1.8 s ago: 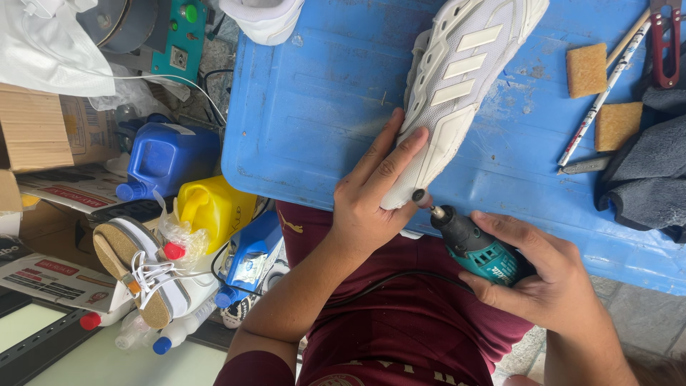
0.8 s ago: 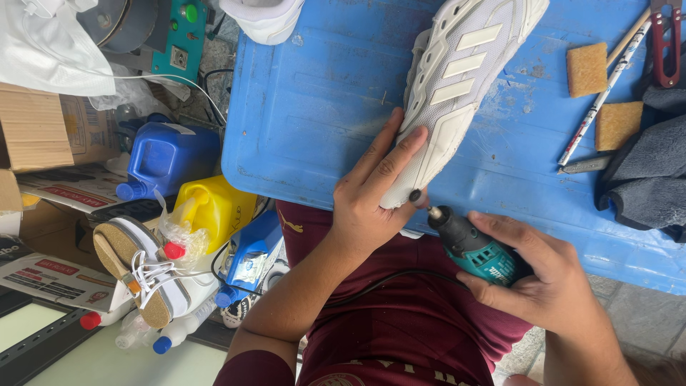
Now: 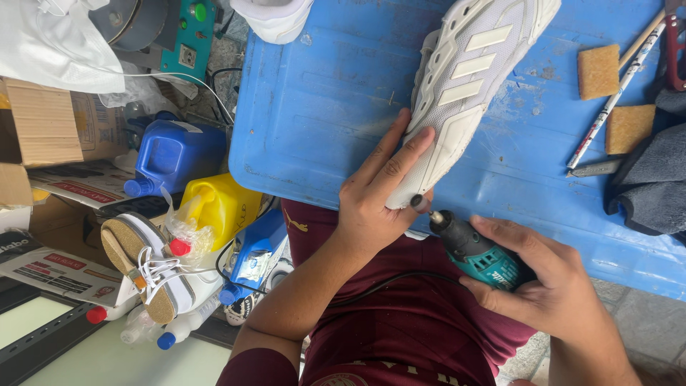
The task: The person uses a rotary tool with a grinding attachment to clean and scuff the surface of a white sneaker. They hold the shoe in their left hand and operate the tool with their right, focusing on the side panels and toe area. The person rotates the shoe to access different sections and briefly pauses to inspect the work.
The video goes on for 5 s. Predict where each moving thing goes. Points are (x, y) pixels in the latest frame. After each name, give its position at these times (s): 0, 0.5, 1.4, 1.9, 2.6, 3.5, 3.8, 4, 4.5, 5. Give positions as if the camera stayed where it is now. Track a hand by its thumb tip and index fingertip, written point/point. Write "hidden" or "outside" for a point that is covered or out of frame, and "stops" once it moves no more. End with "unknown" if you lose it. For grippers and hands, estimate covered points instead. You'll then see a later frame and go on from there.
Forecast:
left hand: (435, 181)/(426, 133) (431, 177)/(422, 132) (446, 186)/(426, 135) (431, 175)/(416, 135) (424, 172)/(413, 133) (436, 179)/(412, 133) (431, 180)/(410, 133) (422, 180)/(410, 133) (370, 160)/(359, 118) (374, 164)/(350, 94)
right hand: (466, 284)/(480, 222) (458, 293)/(466, 233) (467, 283)/(484, 220) (479, 279)/(502, 215) (470, 276)/(489, 215) (467, 278)/(483, 217) (464, 282)/(477, 220) (461, 288)/(470, 227) (527, 261)/(535, 189) (541, 261)/(549, 185)

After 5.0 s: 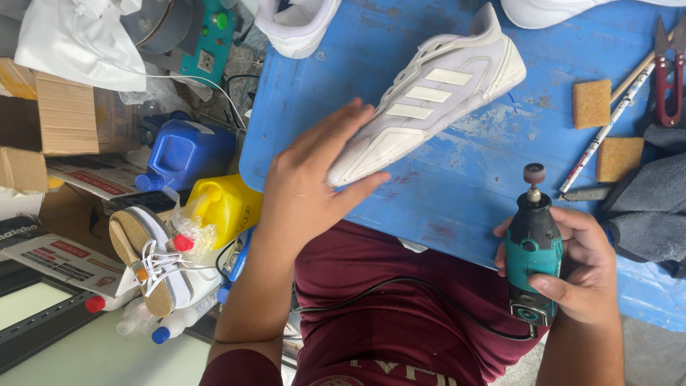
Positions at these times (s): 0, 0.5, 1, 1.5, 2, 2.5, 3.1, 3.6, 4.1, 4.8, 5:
left hand: (383, 175)/(367, 110) (383, 168)/(404, 128) (381, 165)/(398, 134) (386, 164)/(365, 143) (389, 199)/(366, 199) (523, 322)/(519, 272) (516, 313)/(509, 261) (410, 156)/(387, 89) (395, 191)/(384, 125) (511, 305)/(501, 262) (498, 310)/(488, 262)
right hand: (536, 282)/(548, 209) (535, 278)/(549, 208) (535, 280)/(550, 208) (536, 280)/(552, 208) (536, 280)/(551, 210) (626, 245)/(621, 200) (617, 246)/(600, 188) (606, 243)/(587, 188) (594, 244)/(578, 188) (588, 237)/(583, 191) (591, 244)/(591, 197)

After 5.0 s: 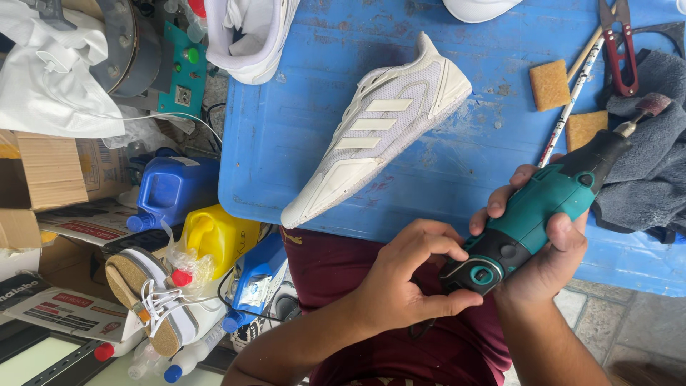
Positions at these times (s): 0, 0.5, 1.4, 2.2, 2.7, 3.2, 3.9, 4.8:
left hand: (475, 306)/(459, 258) (367, 130)/(357, 84) (426, 97)/(408, 79) (425, 100)/(408, 81) (425, 99)/(406, 81) (420, 91)/(409, 79) (540, 311)/(515, 258) (387, 187)/(354, 146)
right hand: (554, 226)/(552, 177) (481, 247)/(503, 176) (466, 235)/(482, 164) (458, 243)/(468, 172) (447, 250)/(454, 178) (458, 263)/(461, 193) (630, 216)/(643, 154) (634, 234)/(649, 141)

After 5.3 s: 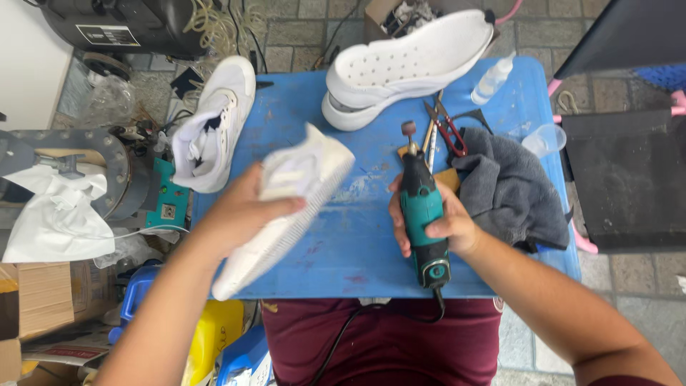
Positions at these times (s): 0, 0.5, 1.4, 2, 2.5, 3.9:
left hand: (306, 203)/(291, 164) (443, 57)/outside (250, 165)/(240, 160) (251, 253)/(230, 244) (366, 279)/(359, 249) (248, 278)/(244, 237)
right hand: (432, 233)/(392, 187) (432, 234)/(400, 184) (423, 222)/(403, 175) (405, 204)/(388, 172) (401, 201)/(395, 165) (386, 220)/(375, 170)

